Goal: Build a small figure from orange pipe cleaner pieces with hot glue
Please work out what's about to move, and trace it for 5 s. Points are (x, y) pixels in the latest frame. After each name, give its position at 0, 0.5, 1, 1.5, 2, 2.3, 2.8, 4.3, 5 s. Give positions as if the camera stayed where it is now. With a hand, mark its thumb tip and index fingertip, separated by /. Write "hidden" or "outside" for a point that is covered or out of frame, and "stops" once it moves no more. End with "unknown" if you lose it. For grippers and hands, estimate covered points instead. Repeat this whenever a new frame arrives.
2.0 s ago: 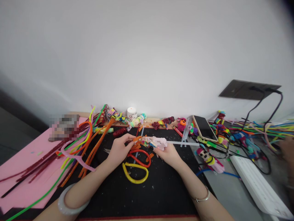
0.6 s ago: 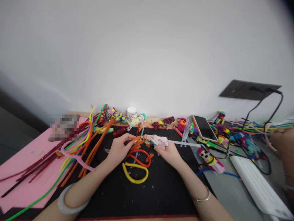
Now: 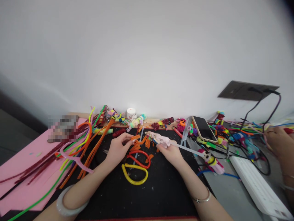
pale pink hot glue gun: (160, 139) (164, 138) (166, 136) stops
orange pipe cleaner figure: (136, 138) (135, 137) (136, 138) (137, 139) (139, 140) (141, 142) (143, 146) (147, 148) (147, 149)
short orange pipe cleaner piece: hidden hidden hidden (153, 147) (153, 144) (150, 145) (146, 148) (148, 148) hidden
left hand: (134, 140)/(134, 138) (135, 140)/(133, 138) (136, 141)/(135, 139) (137, 142)/(136, 140) (138, 143)/(137, 141) (140, 145)/(139, 144) (141, 149)/(144, 147) (143, 150)/(146, 149) (144, 151)/(147, 151)
right hand: (158, 144)/(156, 144) (176, 145)/(167, 135) (165, 142)/(161, 139) (158, 147)/(156, 148) (159, 142)/(155, 142) (155, 145)/(155, 144) (151, 147)/(152, 148) (149, 152)/(148, 145) (148, 151)/(149, 151)

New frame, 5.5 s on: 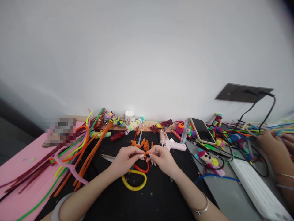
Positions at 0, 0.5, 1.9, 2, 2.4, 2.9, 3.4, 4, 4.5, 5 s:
left hand: (142, 155)/(145, 156) (143, 152)/(143, 152) (141, 154)/(142, 150) (141, 154)/(143, 151) (141, 154)/(143, 155) (141, 153)/(143, 156) (143, 157)/(145, 150) (141, 154)/(144, 149) (140, 155)/(144, 153) (141, 156)/(144, 157)
right hand: (148, 155)/(148, 156) (150, 154)/(147, 150) (152, 152)/(149, 152) (152, 152)/(149, 152) (151, 153)/(148, 152) (150, 155)/(148, 150) (149, 153)/(148, 153) (149, 156)/(146, 153) (148, 157)/(145, 153) (148, 155)/(146, 158)

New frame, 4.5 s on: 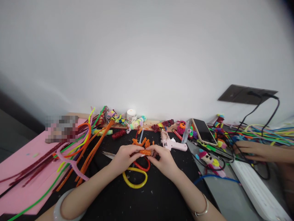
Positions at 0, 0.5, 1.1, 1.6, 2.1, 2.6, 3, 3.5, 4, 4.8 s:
orange pipe cleaner figure: (145, 152) (146, 153) (146, 153) (147, 155) (144, 147) (139, 140) (141, 141) (147, 150) (147, 150) (144, 145)
left hand: (142, 153)/(145, 151) (142, 154)/(146, 156) (143, 155)/(146, 155) (144, 155)/(146, 157) (141, 150)/(142, 149) (137, 143)/(137, 142) (139, 145)/(140, 141) (141, 153)/(146, 151) (141, 152)/(146, 150) (139, 147)/(143, 144)
right hand: (149, 156)/(146, 152) (149, 154)/(147, 156) (149, 154)/(146, 154) (152, 151)/(154, 157) (157, 146)/(160, 152) (157, 147)/(158, 153) (155, 148)/(151, 150) (155, 148)/(148, 146) (156, 147)/(152, 149) (159, 143)/(158, 145)

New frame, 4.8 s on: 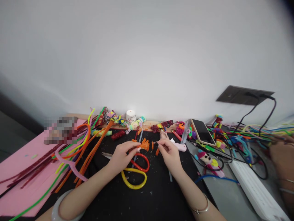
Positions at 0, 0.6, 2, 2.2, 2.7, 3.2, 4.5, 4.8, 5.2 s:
pale pink hot glue gun: (165, 136) (165, 141) (157, 149) (156, 148) (156, 148) (157, 147) (157, 146) (159, 145) (159, 145)
orange pipe cleaner figure: (143, 146) (140, 143) (138, 143) (138, 143) (138, 143) (137, 142) stops
left hand: (139, 148)/(142, 145) (137, 146)/(139, 142) (135, 145)/(136, 137) (136, 145)/(136, 137) (135, 145)/(136, 138) (134, 145)/(136, 137) (133, 143)/(133, 136) stops
right hand: (159, 144)/(157, 146) (171, 145)/(167, 135) (154, 154)/(153, 155) (154, 154)/(150, 152) (153, 154)/(148, 150) (154, 153)/(149, 151) (155, 151)/(150, 148) (155, 150)/(152, 148) (156, 150)/(153, 148)

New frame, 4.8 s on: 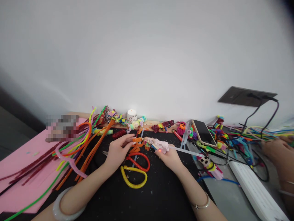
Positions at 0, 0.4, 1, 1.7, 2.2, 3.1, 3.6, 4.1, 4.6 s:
pale pink hot glue gun: (159, 145) (160, 144) (165, 139) stops
orange pipe cleaner figure: (137, 139) (137, 140) (136, 138) (137, 139) (138, 139) (140, 142) (143, 146) stops
left hand: (133, 142)/(134, 135) (133, 142)/(134, 135) (133, 140)/(133, 134) (134, 141)/(133, 134) (135, 142)/(135, 135) (136, 144)/(138, 138) (139, 148)/(141, 142) stops
right hand: (156, 150)/(153, 148) (156, 150)/(153, 148) (165, 142)/(163, 137) (171, 143)/(166, 136) (149, 149)/(146, 142) (155, 147)/(151, 145) (152, 149)/(149, 148) (151, 149)/(149, 149) (154, 147)/(153, 143)

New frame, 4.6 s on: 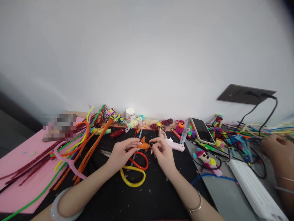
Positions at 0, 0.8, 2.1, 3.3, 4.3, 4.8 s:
left hand: (138, 148)/(140, 141) (141, 152)/(143, 147) (140, 151)/(143, 151) (140, 151)/(143, 150) (139, 151)/(142, 152) (140, 150)/(142, 146)
right hand: (152, 145)/(151, 142) (147, 152)/(146, 148) (147, 152)/(146, 148) (148, 152)/(145, 150) (148, 152)/(145, 152) (147, 152)/(146, 147)

